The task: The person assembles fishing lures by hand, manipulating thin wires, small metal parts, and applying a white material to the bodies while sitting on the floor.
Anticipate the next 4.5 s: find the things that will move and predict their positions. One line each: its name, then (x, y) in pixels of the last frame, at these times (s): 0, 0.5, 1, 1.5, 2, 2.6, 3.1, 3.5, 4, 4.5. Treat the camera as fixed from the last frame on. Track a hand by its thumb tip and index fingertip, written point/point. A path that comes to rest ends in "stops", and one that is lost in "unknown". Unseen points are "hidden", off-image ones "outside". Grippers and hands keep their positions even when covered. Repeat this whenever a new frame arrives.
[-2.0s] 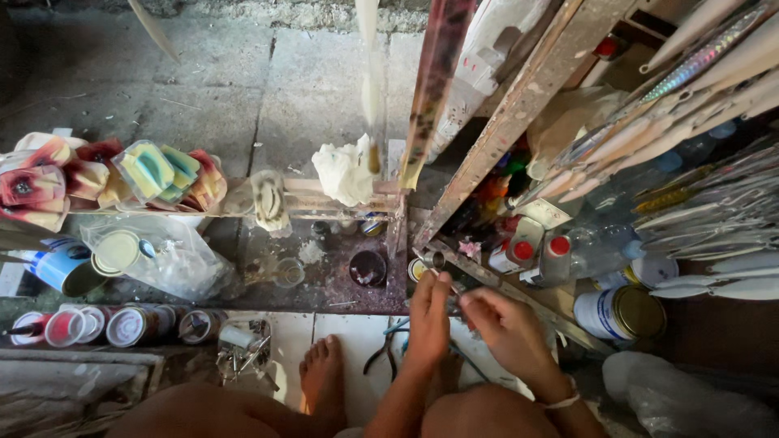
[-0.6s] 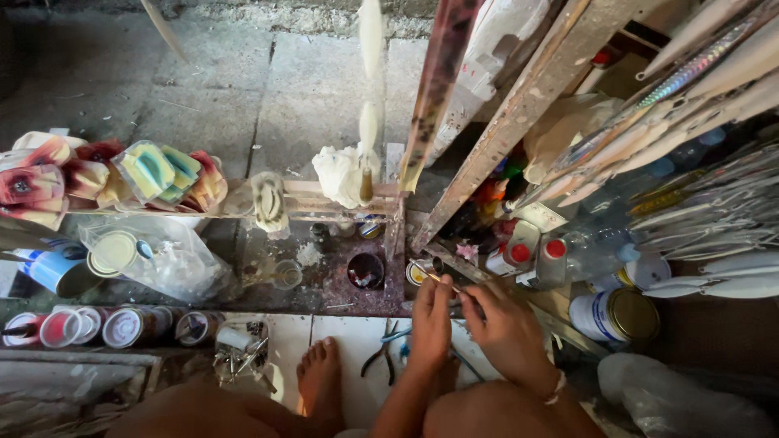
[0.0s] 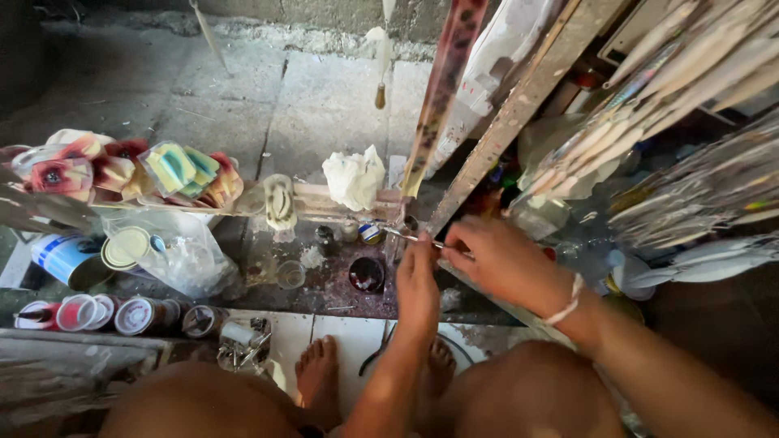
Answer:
metal airbrush with blue hose: (414, 237) (397, 264) (429, 273) (429, 274) (419, 272) stops
left hand: (424, 236)/(436, 257) (398, 264)/(410, 284) (442, 286)/(436, 306) (439, 282)/(431, 305) (429, 280)/(424, 302) (426, 282)/(434, 299) (431, 284)/(433, 295) (436, 286)/(435, 296) (428, 276)/(436, 294) (432, 280)/(430, 297)
right hand: (447, 245)/(448, 246) (421, 288)/(426, 288) (447, 311)/(457, 318) (447, 310)/(455, 323) (441, 310)/(446, 312) (439, 311)/(448, 312) (433, 313)/(443, 306) (440, 309)/(445, 313) stops

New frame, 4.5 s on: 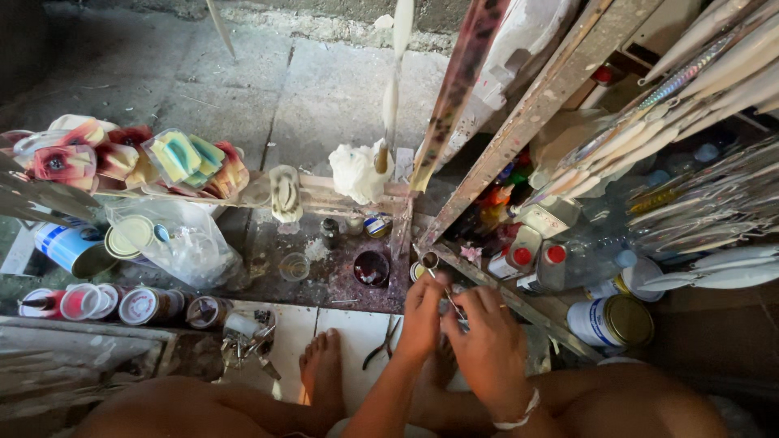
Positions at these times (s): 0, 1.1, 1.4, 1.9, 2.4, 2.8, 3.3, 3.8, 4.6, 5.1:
left hand: (442, 279)/(440, 295) (442, 279)/(448, 296) (441, 280)/(449, 296) (440, 277)/(449, 293) (437, 274)/(444, 293) (436, 273)/(442, 291) (438, 274)/(447, 293) (437, 273)/(457, 275) stops

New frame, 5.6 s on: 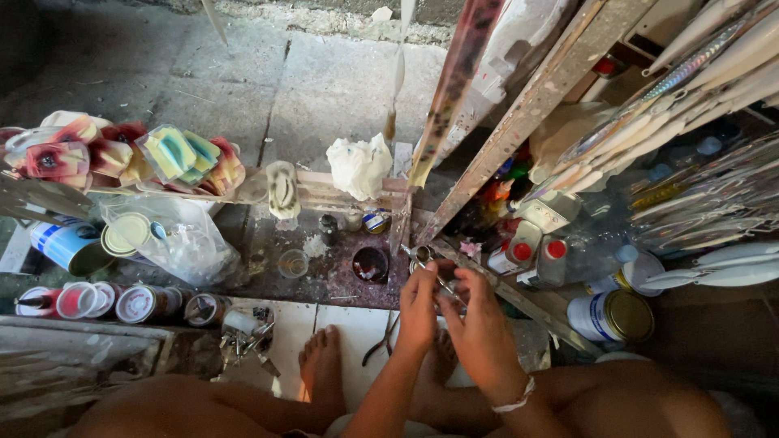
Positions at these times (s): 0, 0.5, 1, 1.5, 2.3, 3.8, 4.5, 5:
metal airbrush with blue hose: (421, 262) (415, 258) (395, 252) (387, 247) (367, 244) (391, 251) (370, 245) (345, 148)
thin metal airbrush needle: hidden hidden (436, 283) (433, 283) (405, 279) (421, 286) (477, 289) (479, 270)
left hand: (432, 266)/(450, 281) (423, 261)/(445, 262) (404, 256)/(427, 255) (392, 251)/(419, 251) (375, 245)/(399, 244) (399, 250)/(423, 253) (372, 243)/(401, 246) (350, 165)/(359, 169)
right hand: (441, 301)/(455, 273) (450, 298)/(447, 282) (470, 300)/(460, 298) (470, 292)/(453, 300) (428, 327)/(434, 326) (431, 293)/(435, 317) (488, 295)/(477, 311) (483, 290)/(468, 288)

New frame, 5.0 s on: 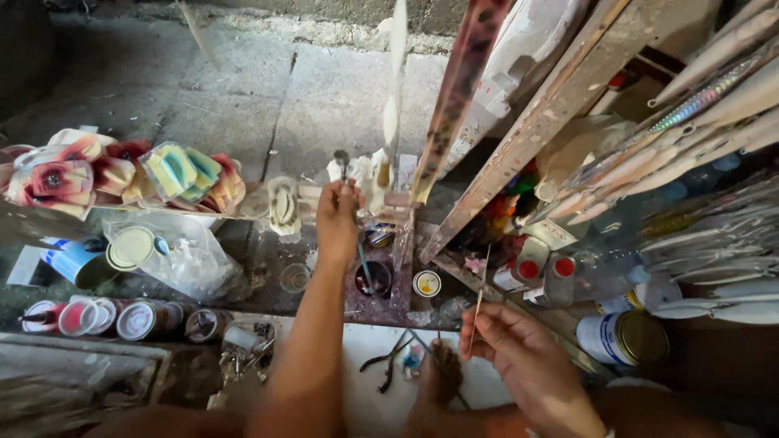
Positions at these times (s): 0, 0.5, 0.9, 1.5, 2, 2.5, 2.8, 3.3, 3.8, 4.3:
metal airbrush with blue hose: (343, 170) (365, 163) (368, 172) stops
thin metal airbrush needle: (478, 302) (471, 298) (457, 298) (384, 364) (409, 356) (410, 337) (417, 332) (414, 298) (393, 284) (390, 294)
small clear plastic bottle: (454, 309) (454, 309) (454, 309) (454, 309) (454, 309) (454, 309) (454, 309) (454, 309) (485, 329) hidden
left hand: (348, 188)/(357, 191) (368, 180)/(362, 182) (432, 288)/(450, 294) (375, 381)/(389, 393) (397, 401)/(404, 404) (393, 395)/(408, 383) (406, 368)/(420, 349) (402, 328)/(411, 330) (387, 316)/(393, 315) (389, 319)/(391, 320)
right hand: (481, 323)/(467, 320) (477, 313)/(458, 316) (462, 324)/(443, 321) (399, 359)/(385, 346) (422, 328)/(416, 337) (457, 323)/(441, 316) (677, 381)/(640, 387) (444, 323)/(462, 308) (477, 345)/(486, 321) (456, 351)/(441, 330)

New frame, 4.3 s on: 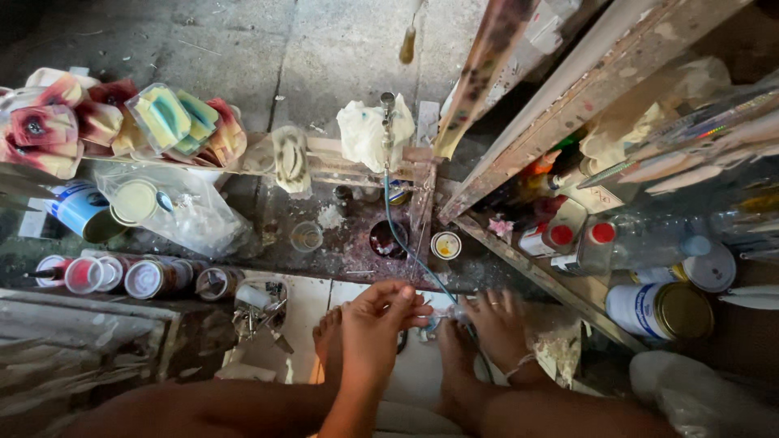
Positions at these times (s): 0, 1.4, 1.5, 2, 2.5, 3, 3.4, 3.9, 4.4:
thin metal airbrush needle: (411, 263) (412, 257) (412, 259) (471, 273) (492, 282) (512, 291) (492, 295) (471, 316) (489, 290)
small blue and pink stained tissue: (430, 326) (425, 328) (429, 329) (494, 289) (472, 320) (476, 302) (454, 314) (468, 288) (451, 308)
left hand: (410, 290)/(412, 291) (402, 298)/(408, 301) (403, 298)/(409, 301) (445, 326)/(458, 324) (465, 365)/(471, 356) (473, 359)/(481, 358) (462, 342)/(465, 352) (455, 336)/(456, 352) (455, 336)/(460, 347)
right hand: (477, 317)/(461, 296) (443, 324)/(421, 310) (433, 324)/(428, 321) (501, 276)/(495, 267) (494, 333)/(486, 302) (502, 309)/(500, 307) (479, 318)/(475, 317) (486, 310)/(484, 299) (474, 323)/(466, 313)

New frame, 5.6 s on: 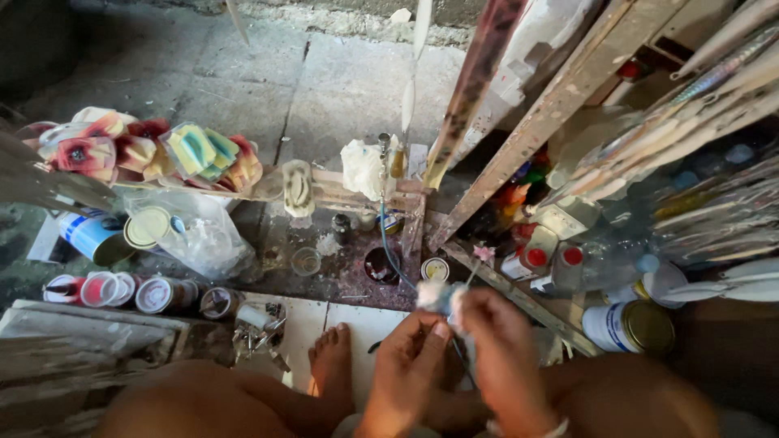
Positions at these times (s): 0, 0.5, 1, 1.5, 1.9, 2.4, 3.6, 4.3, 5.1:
thin metal airbrush needle: (470, 279) (454, 304) (439, 281) (430, 310) hidden hidden (429, 287) (388, 265) (387, 271)
small blue and pink stained tissue: (442, 299) (453, 275) (444, 290) (426, 292) (416, 302) (465, 243) (385, 286) stops
small clear plastic bottle: hidden hidden hidden hidden hidden (442, 296) (456, 296) (430, 305) (423, 330)
left hand: (442, 329)/(446, 331) (440, 328)/(445, 339) (423, 331)/(430, 338) (424, 333)/(430, 341) (421, 332)/(427, 340) (420, 339)/(424, 346) (422, 325)/(427, 328) (388, 289)/(393, 293) (377, 307)/(377, 307)
right hand: (460, 300)/(455, 304) (472, 281)/(470, 283) (458, 297)/(450, 286) (443, 296)/(441, 295) (431, 310)/(431, 313) (479, 254)/(469, 251) (441, 294)/(467, 294) (422, 326)/(429, 294) (606, 158)/(609, 157)

